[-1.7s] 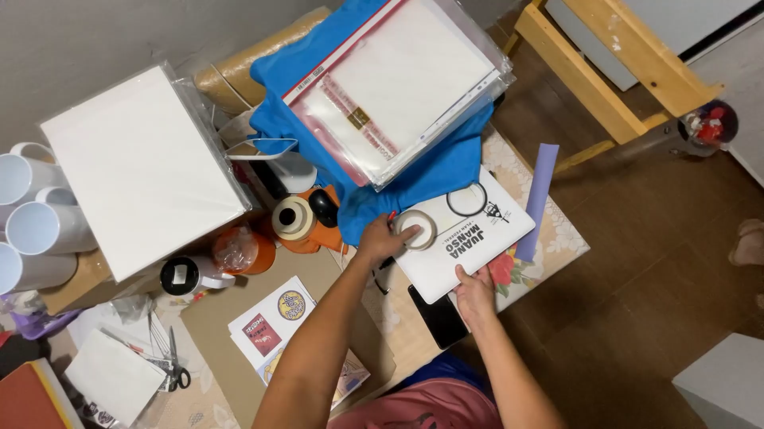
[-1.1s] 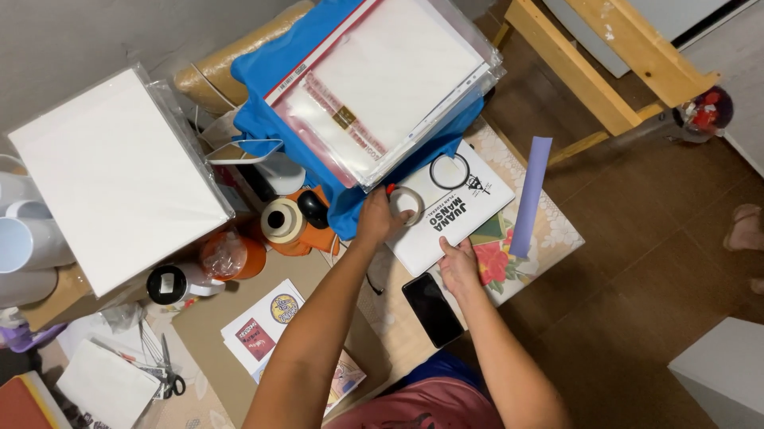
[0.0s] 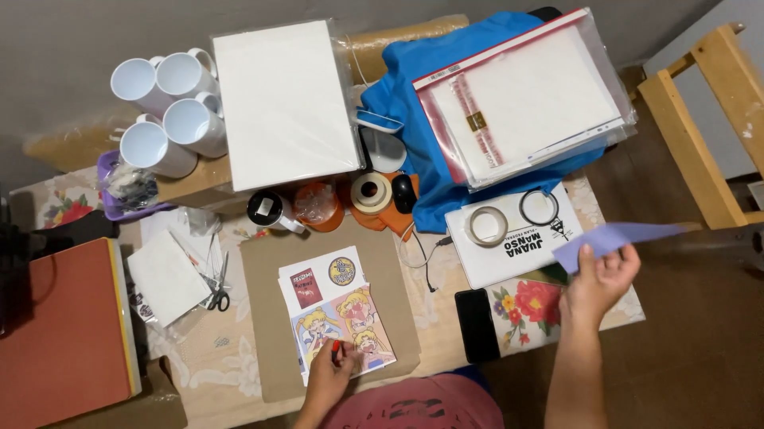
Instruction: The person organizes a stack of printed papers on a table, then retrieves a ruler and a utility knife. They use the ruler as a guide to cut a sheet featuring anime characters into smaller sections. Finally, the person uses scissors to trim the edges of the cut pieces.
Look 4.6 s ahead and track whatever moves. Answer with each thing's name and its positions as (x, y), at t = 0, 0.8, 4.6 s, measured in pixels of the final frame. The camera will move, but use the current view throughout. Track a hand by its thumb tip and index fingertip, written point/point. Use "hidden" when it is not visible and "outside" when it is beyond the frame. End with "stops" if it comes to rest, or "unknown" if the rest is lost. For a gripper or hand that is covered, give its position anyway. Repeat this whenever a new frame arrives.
purple paper strip: (621, 238) (529, 101) (481, 154)
red and black utility knife: (338, 352) (319, 370) (294, 346)
left hand: (353, 353)/(344, 359) (337, 371)/(329, 376) (298, 347)/(292, 334)
right hand: (586, 247)/(621, 241) (486, 130)/(519, 127) (408, 403)/(406, 401)

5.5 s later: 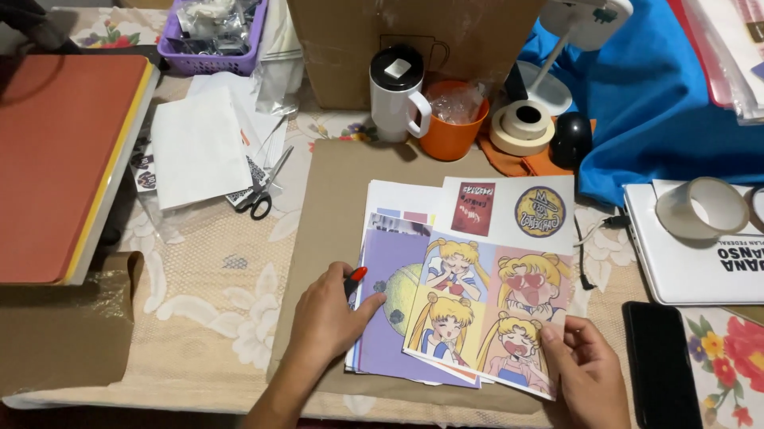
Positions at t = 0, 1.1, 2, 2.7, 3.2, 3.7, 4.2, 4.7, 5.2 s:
red and black utility knife: (353, 281) (200, 239) (431, 294) (440, 322) (443, 337) (437, 340) (399, 284) (417, 251) (444, 248)
anime character sheet: (495, 284) (461, 300) (474, 281) (474, 281) (474, 281) (474, 281) (456, 295) (436, 300) (445, 298)
stack of printed papers with purple tennis ball print: (394, 286) (266, 247) (270, 240) stops
left hand: (383, 296)/(352, 277) (235, 244)/(209, 228) (430, 289)/(431, 269) (429, 338)/(431, 347) (438, 352)/(415, 361) (431, 354)/(432, 363) (394, 301)/(394, 309) (420, 262)/(401, 270) (440, 262)/(441, 246)
right hand: (546, 334)/(543, 325) (524, 279)/(511, 258) (441, 325)/(447, 282) (460, 322)/(456, 307) (453, 348)/(446, 328) (438, 349)/(429, 330) (436, 346)/(444, 268) (449, 301)/(450, 260) (465, 271)/(456, 226)

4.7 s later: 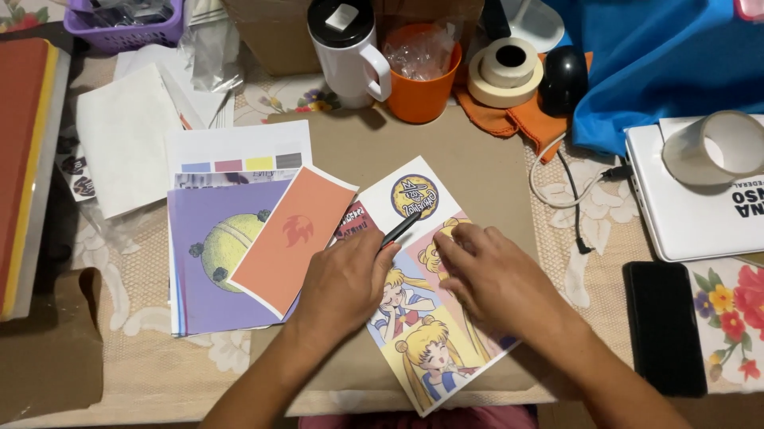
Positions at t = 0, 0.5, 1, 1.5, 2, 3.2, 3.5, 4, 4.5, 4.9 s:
red and black utility knife: (394, 234) (425, 226) (403, 220) (410, 235) (378, 249) (335, 309) (331, 323) (341, 307) (322, 316) (322, 316)
black smartphone: (664, 328) (664, 328) (667, 325) (669, 324) (594, 266) (618, 317) (615, 312) (616, 306) (609, 314) (609, 314)
left hand: (397, 246)/(380, 255) (421, 242)/(422, 223) (395, 236)/(399, 216) (403, 254)/(403, 233) (382, 258)/(377, 246) (331, 319)/(329, 302) (335, 329)/(328, 305) (335, 321)/(326, 317) (357, 371)/(323, 350) outside
right hand: (435, 283)/(434, 236) (452, 246)/(439, 196) (542, 278)/(571, 217) (631, 341)/(709, 312) (572, 296)/(623, 247) (596, 319)/(665, 312) (593, 320)/(659, 303) (589, 332)/(648, 282) (649, 408)/(665, 326) (729, 390)/(685, 342)

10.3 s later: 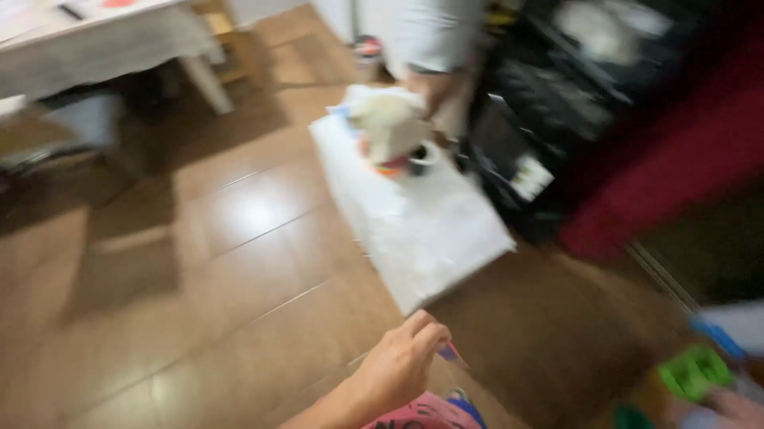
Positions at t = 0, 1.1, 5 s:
long steel ruler: (451, 353) outside (38, 7)
long red ruler sleeve: (457, 355) outside outside
left hand: (432, 345)/(447, 345) outside outside

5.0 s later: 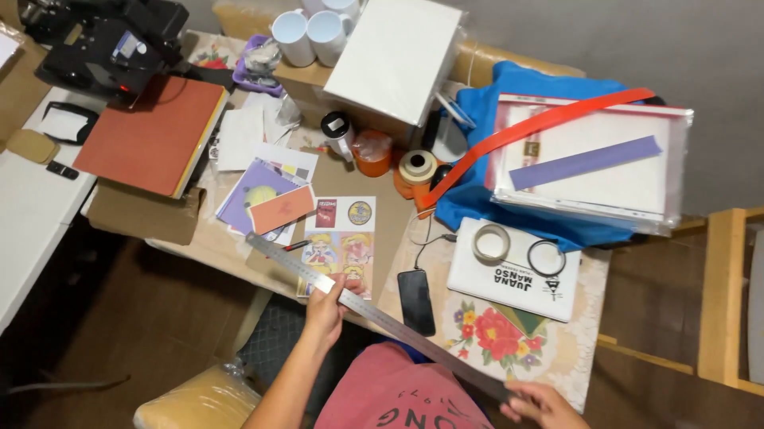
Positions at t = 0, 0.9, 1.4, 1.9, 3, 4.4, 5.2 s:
black smartphone: (417, 302) (412, 295) (445, 324) (477, 337) (418, 288) (268, 268) (441, 308)
long steel ruler: (377, 317) (285, 295) (316, 289) (318, 284) (301, 282) (279, 273) (279, 273)
left hand: (343, 276)/(345, 276) (247, 267)/(250, 274) (268, 268)/(272, 271) (269, 259)/(277, 263) (267, 273)/(281, 284) (248, 238)/(283, 246) (289, 269)/(301, 255)
right hand: (511, 401)/(504, 385) (400, 310)/(428, 295) (433, 341)/(466, 323) (467, 335)/(495, 342) (410, 300)/(435, 297) (306, 272)/(289, 264) (415, 317)/(460, 323)

